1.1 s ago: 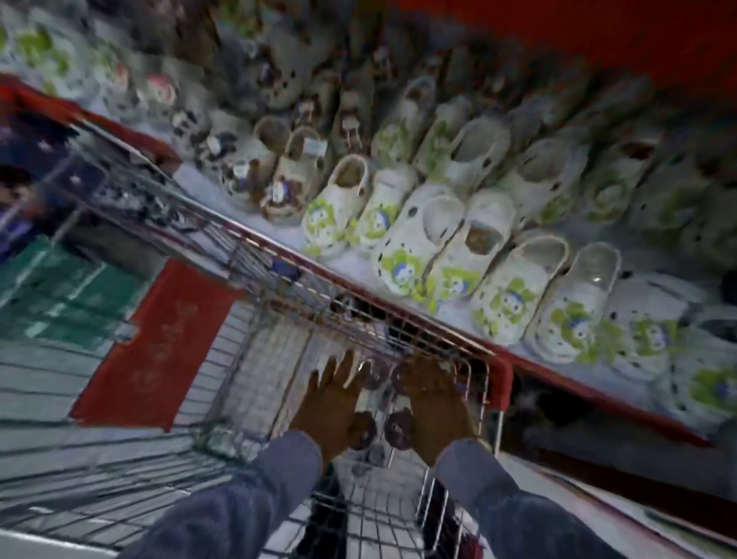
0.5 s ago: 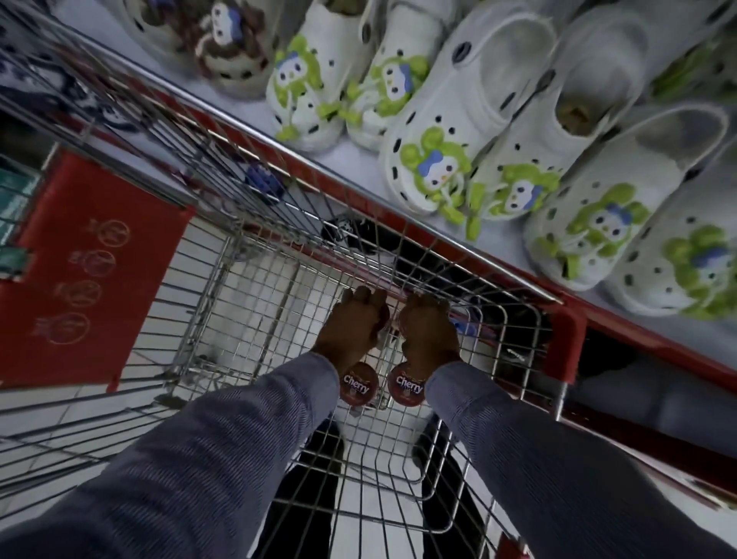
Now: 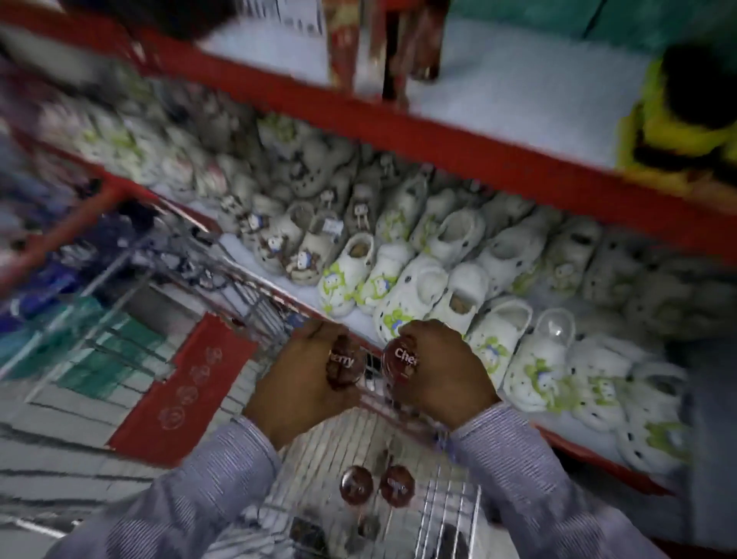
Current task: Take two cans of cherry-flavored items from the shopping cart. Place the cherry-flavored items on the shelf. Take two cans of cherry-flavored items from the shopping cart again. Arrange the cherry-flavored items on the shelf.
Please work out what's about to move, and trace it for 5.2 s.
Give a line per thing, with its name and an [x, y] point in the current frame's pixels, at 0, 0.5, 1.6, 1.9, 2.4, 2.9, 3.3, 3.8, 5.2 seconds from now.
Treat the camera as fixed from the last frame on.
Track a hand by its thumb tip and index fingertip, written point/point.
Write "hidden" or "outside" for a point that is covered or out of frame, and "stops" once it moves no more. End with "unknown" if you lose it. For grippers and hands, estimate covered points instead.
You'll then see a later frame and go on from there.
round Cherry polish tin: [343, 363] [448, 71] [492, 65] [492, 65] [492, 65] [492, 65] [492, 65] [492, 65] [505, 68]
round Cherry polish tin: [403, 358] [595, 67] [572, 82] [572, 82] [572, 82] [572, 82] [572, 82] [572, 82] [550, 80]
round Cherry polish tin: [356, 485] [356, 485] [356, 485] [356, 485] [356, 485] [363, 468] [353, 372] [471, 86] [483, 111]
round Cherry polish tin: [397, 485] [397, 485] [397, 485] [397, 485] [397, 485] [386, 471] [415, 367] [612, 82] [546, 132]
left hand: [354, 394]/[351, 340] [477, 135]/[473, 2] [532, 66]/outside [435, 271]/[442, 221] [368, 470]/[366, 437] [360, 490]/[359, 481] [363, 403]/[350, 358] [499, 131]/[495, 21] [525, 57]/[534, 48]
right hand: [391, 394]/[399, 344] [540, 128]/[593, 1] [567, 95]/outside [481, 269]/[492, 203] [392, 464]/[394, 434] [382, 491]/[396, 449] [397, 393]/[420, 350] [557, 136]/[598, 56] [567, 89]/[541, 87]

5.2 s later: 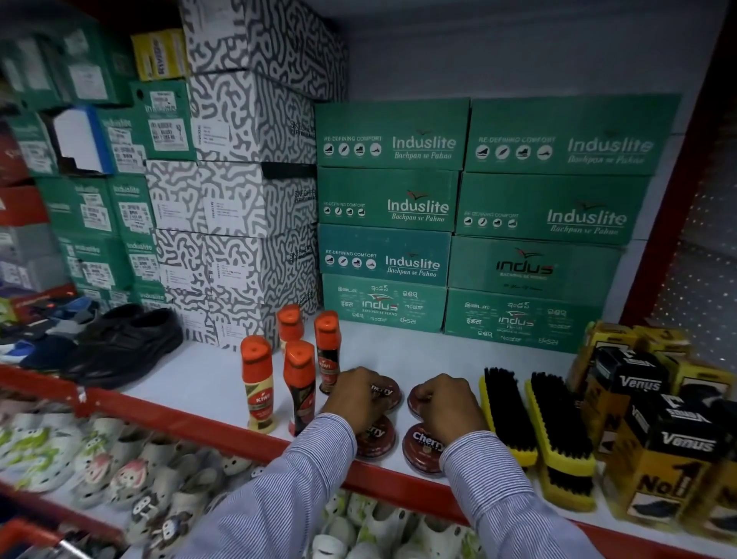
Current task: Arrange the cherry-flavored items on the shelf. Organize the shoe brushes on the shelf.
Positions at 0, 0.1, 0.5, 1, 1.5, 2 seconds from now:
left hand: [394, 396]/[399, 387] [393, 398]/[401, 387] [389, 438]/[382, 413] [392, 441]/[385, 423] [435, 428]/[431, 386] [532, 450]/[532, 415]
right hand: [429, 412]/[412, 411] [426, 413]/[411, 411] [416, 456]/[419, 440] [415, 452]/[405, 439] [493, 413]/[483, 381] [570, 446]/[543, 405]

